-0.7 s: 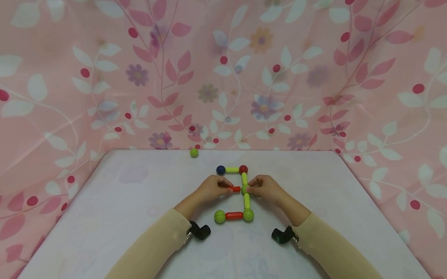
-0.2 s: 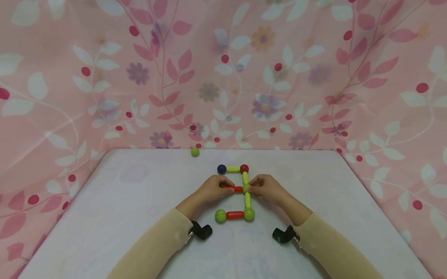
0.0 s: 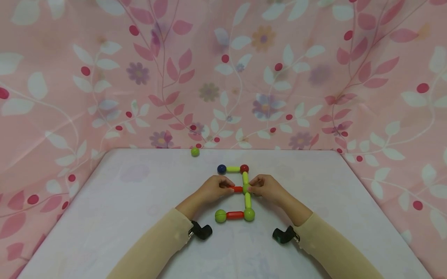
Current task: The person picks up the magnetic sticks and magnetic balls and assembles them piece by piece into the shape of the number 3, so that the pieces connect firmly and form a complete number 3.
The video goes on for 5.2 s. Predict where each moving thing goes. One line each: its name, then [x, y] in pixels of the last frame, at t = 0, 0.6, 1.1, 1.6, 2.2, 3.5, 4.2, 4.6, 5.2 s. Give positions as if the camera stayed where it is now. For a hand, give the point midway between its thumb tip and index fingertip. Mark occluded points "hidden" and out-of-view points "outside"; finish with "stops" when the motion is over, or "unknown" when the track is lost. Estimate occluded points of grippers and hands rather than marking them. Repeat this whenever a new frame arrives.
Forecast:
green magnetic ball: [195, 152] [195, 152] [195, 152] [195, 152] [195, 153] [195, 152] [193, 157] [195, 161] [200, 169]
left hand: [233, 190] [232, 189] [223, 181] [206, 162] [198, 152] [195, 152] [193, 157] [197, 162] [201, 169]

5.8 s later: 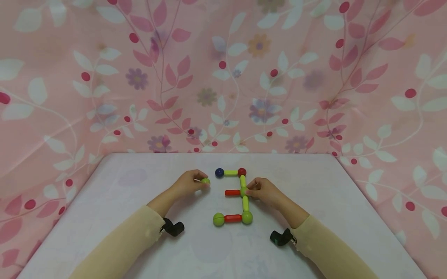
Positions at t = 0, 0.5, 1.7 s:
green magnetic ball: [205, 182] [209, 190] [220, 194]
left hand: [206, 183] [209, 191] [220, 195]

